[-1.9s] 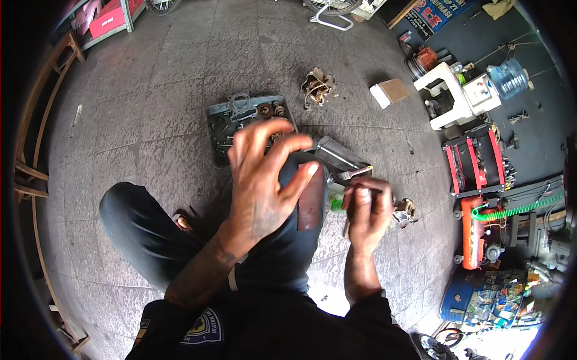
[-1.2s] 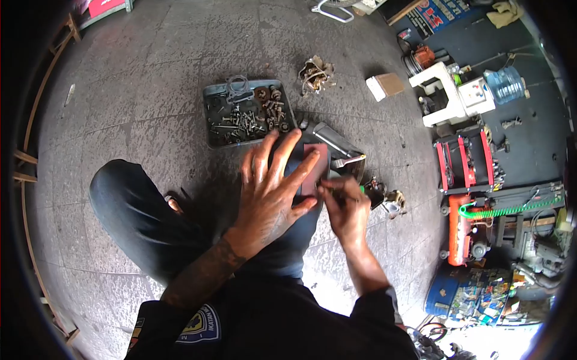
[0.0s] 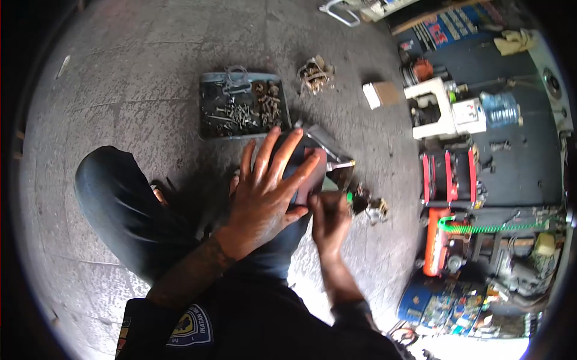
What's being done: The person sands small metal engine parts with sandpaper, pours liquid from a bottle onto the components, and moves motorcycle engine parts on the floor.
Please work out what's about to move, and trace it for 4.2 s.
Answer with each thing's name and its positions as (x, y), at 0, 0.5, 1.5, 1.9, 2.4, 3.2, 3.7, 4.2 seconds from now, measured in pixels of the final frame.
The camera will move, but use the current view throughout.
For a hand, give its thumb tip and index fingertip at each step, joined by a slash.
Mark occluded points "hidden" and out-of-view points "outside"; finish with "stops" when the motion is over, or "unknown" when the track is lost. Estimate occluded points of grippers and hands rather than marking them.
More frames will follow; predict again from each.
small metal engine valve: (326, 202) (341, 177) (328, 195) (327, 214) (331, 182) (325, 195) (323, 197) (331, 179)
right hand: (310, 196)/(322, 197) (322, 170)/(327, 172) (315, 193)/(322, 192) (309, 198)/(316, 198) (317, 181)/(324, 184) (312, 190)/(319, 193) (309, 192)/(318, 193) (316, 178)/(324, 180)

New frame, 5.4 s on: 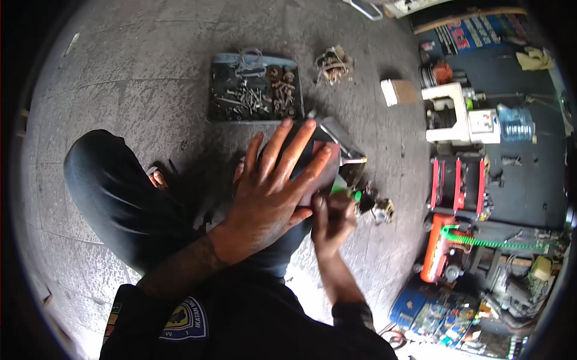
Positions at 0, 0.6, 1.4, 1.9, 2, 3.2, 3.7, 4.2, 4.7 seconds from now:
small metal engine valve: (332, 206) (333, 214) (356, 176) (331, 207) (358, 174) (330, 210) (346, 179) (332, 205) (351, 169)
right hand: (318, 194)/(326, 197) (311, 200)/(322, 197) (332, 163)/(342, 164) (318, 195)/(325, 198) (329, 172)/(339, 174) (316, 192)/(330, 185) (328, 175)/(337, 174) (319, 195)/(326, 196) (334, 167)/(339, 171)

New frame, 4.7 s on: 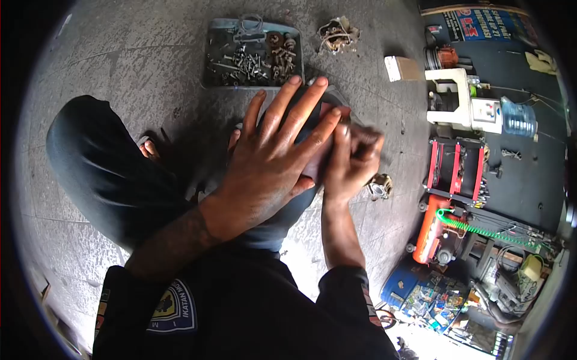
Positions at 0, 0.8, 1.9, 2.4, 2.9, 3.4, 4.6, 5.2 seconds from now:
small metal engine valve: (359, 135) (333, 182) (332, 179) (357, 139) (336, 187) (380, 105) (468, 227) (455, 230)
reddish sandpaper strip: (324, 143) (324, 135) (322, 136) (324, 143) (319, 132) (328, 146) (338, 147) (338, 147)
left hand: (306, 189)/(341, 116) (302, 183)/(336, 107) (303, 184)/(336, 109) (306, 189)/(342, 117) (302, 181)/(331, 105) (303, 185)/(344, 113) (312, 199)/(340, 116) (328, 173)/(338, 99)
right hand: (340, 132)/(345, 136) (318, 169)/(327, 168) (321, 159)/(328, 163) (337, 132)/(344, 141) (313, 171)/(323, 172) (368, 97)/(373, 112) (464, 242)/(468, 222) (453, 236)/(462, 221)

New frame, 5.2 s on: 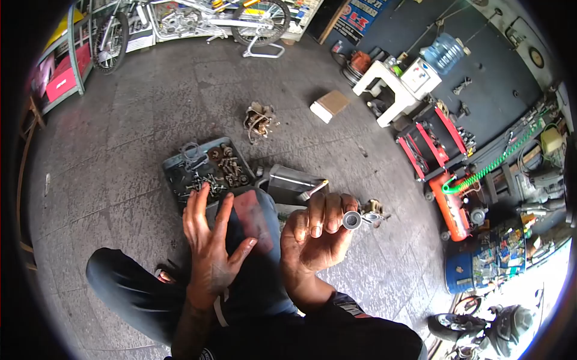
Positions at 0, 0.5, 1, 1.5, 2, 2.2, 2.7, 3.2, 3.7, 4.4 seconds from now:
small metal engine valve: (352, 220) (351, 220) (350, 220) (288, 230) (284, 231) (284, 225) (272, 204) (277, 226) (275, 239) (281, 239)
left hand: (256, 239)/(228, 195) (255, 239)/(226, 196) (255, 239)/(227, 197) (257, 250)/(238, 213) (261, 244)/(246, 207) (259, 248)/(244, 205) (257, 252)/(242, 204) (255, 252)/(239, 205) (255, 253)/(237, 204) (255, 252)/(236, 201)
right hand: (357, 225)/(350, 211) (353, 227)/(347, 209) (354, 229)/(347, 211) (275, 234)/(279, 227) (267, 229)/(272, 223) (269, 226)/(275, 223) (259, 211)/(265, 208) (266, 228)/(268, 226) (263, 237)/(268, 234) (266, 234)/(271, 234)

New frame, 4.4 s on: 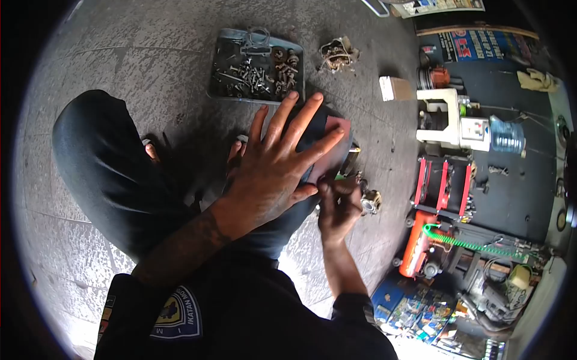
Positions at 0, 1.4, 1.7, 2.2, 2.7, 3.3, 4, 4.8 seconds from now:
small metal engine valve: (338, 193) (356, 162) (358, 158) (339, 189) (357, 159) (369, 157) (346, 174) (342, 181)
right hand: (325, 178)/(331, 181) (343, 154)/(347, 156) (339, 158)/(347, 159) (323, 180)/(331, 181) (343, 152)/(349, 164) (341, 144)/(348, 151) (333, 164)/(341, 168) (326, 166)/(335, 172)

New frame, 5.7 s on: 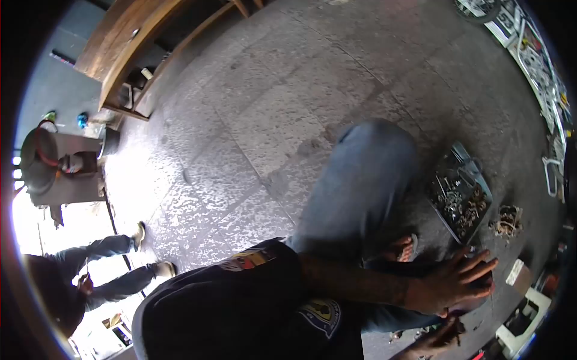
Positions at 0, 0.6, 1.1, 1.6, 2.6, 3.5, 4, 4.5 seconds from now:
small metal engine valve: (453, 329) (468, 322) (479, 315) hidden outside (453, 278) (479, 281) (483, 272)
green plastic bottle: hidden hidden hidden (428, 310) (428, 310) (428, 310) (428, 310) (437, 324)

